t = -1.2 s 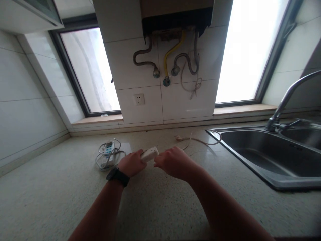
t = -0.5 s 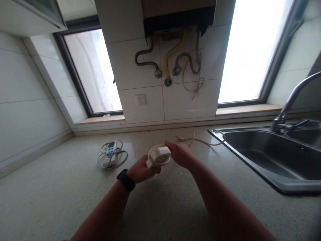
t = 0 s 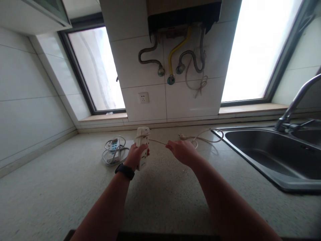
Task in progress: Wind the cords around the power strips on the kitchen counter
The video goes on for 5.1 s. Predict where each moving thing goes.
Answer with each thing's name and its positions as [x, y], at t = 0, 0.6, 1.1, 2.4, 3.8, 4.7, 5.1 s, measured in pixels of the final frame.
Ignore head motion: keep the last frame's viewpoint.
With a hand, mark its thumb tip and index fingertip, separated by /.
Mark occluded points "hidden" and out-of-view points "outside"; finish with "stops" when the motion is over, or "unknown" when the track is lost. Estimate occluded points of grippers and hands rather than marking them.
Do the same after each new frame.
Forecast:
white Philips power strip with cord: [142, 147] [154, 154] [182, 196] [161, 153] [154, 157] [150, 144] [159, 159]
left hand: [148, 146]/[148, 147] [150, 161]/[151, 159] unknown
right hand: [168, 146]/[172, 147] [161, 161]/[165, 158] [164, 158]/[169, 161] [164, 164]/[163, 140] [165, 143]/[177, 149] [168, 152]/[169, 155] [168, 164]/[170, 162]

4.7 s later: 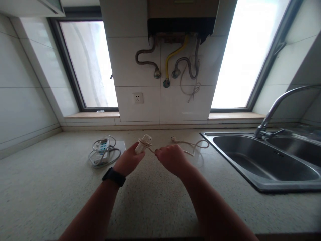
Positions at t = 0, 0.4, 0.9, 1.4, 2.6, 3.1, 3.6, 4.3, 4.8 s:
white Philips power strip with cord: [142, 145] [150, 161] outside [136, 207] hidden hidden [190, 234] outside outside
left hand: [145, 154]/[145, 149] [150, 169]/[152, 169] outside [149, 200]/[151, 198] outside unknown
right hand: [160, 154]/[161, 157] [159, 166]/[162, 164] [173, 191]/[168, 187] [191, 202]/[192, 202] unknown

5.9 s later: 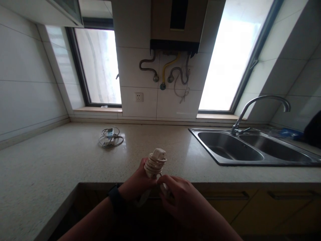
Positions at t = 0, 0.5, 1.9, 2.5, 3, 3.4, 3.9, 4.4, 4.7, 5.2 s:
white Philips power strip with cord: [153, 167] [158, 176] [146, 198] [145, 196] [149, 186] [152, 187] [152, 179] [149, 176] [148, 176] [146, 176]
left hand: [160, 181]/[155, 162] [166, 197]/[160, 172] [148, 195]/[157, 196] [147, 191]/[155, 191] [160, 190]/[153, 175] [164, 209]/[148, 166] [167, 200]/[150, 163] [165, 199]/[144, 161] [163, 195]/[143, 161] [163, 198]/[142, 161]
right hand: [164, 198]/[157, 191] [160, 208]/[155, 192] [189, 188]/[186, 176] [185, 192]/[184, 179] [159, 205]/[159, 195] [163, 204]/[160, 186] [163, 205]/[167, 196] [165, 198]/[167, 189] [162, 199]/[160, 186] [161, 199]/[156, 188]

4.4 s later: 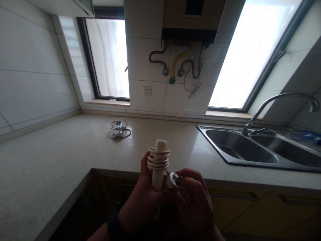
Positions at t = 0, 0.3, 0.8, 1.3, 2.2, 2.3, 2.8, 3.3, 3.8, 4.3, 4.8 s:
white Philips power strip with cord: [159, 167] [158, 168] [156, 167] [156, 167] [156, 170] [156, 173] [155, 180] [155, 178] [155, 170] [157, 169] [159, 169]
left hand: [174, 190]/[153, 153] [172, 186]/[152, 153] [172, 189]/[151, 153] [171, 186]/[148, 152] [166, 182]/[150, 154] [165, 182]/[152, 156] [159, 185]/[164, 172] [161, 184]/[164, 172] [166, 182]/[150, 156] [170, 184]/[150, 154] [166, 187]/[154, 155]
right hand: [173, 189]/[176, 182] [171, 190]/[170, 178] [171, 190]/[166, 179] [171, 190]/[165, 178] [185, 163]/[186, 151] [190, 158]/[190, 148] [205, 165]/[204, 154] [203, 184]/[203, 168] [176, 195]/[161, 177] [177, 190]/[166, 170] [177, 184]/[173, 165]

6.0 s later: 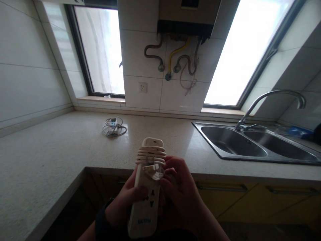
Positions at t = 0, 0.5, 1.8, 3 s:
white Philips power strip with cord: [148, 185] [150, 175] [155, 174] [153, 172]
left hand: [148, 190]/[155, 163] [157, 184]/[146, 155] [156, 194]/[149, 156] [151, 196]/[147, 154]
right hand: [162, 180]/[165, 166] [161, 177]/[161, 169] [178, 177]/[171, 176] [171, 177]/[167, 175]

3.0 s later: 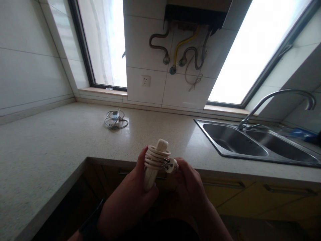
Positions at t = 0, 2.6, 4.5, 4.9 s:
white Philips power strip with cord: [155, 165] [171, 208] [139, 147] [156, 154]
left hand: [152, 187]/[149, 147] [147, 215]/[178, 187] [141, 141]/[150, 146] [154, 142]/[178, 157]
right hand: [174, 171]/[169, 169] [273, 173]/[273, 154] [263, 222]/[264, 213] [162, 214]/[162, 169]

